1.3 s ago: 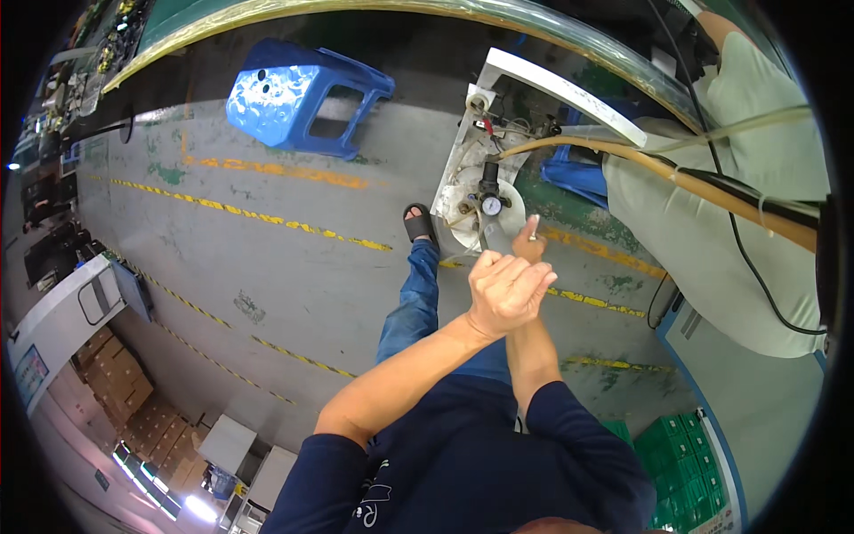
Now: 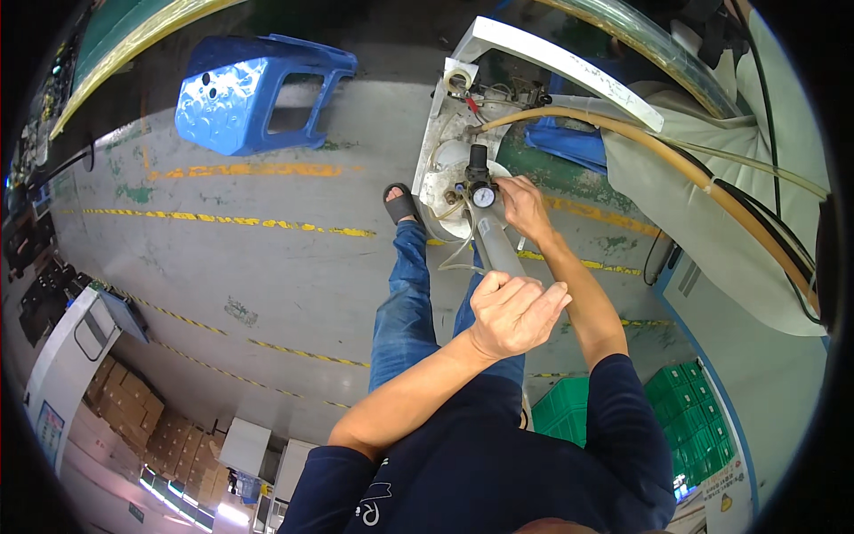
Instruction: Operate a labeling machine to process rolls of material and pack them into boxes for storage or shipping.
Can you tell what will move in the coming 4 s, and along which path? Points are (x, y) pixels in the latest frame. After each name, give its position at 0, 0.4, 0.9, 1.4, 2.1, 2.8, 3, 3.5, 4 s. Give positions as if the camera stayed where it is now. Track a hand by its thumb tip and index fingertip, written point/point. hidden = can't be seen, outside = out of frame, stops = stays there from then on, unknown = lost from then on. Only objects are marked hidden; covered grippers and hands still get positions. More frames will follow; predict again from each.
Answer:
left hand: (559, 288)/(560, 281) (556, 289)/(560, 283) (564, 283)/(564, 283) (562, 276)/(562, 277) (487, 320)/(465, 279) (309, 325)/(329, 321) (266, 312)/(287, 303) (122, 116)/(115, 112) (128, 49)/(116, 68)
right hand: (503, 193)/(496, 183) (505, 167)/(505, 169) (537, 85)/(539, 87) (534, 89)/(536, 80) (526, 333)/(538, 318) (323, 290)/(354, 244) (303, 236)/(330, 194) (202, 27)/(203, 7) (234, 4)/(234, 9)

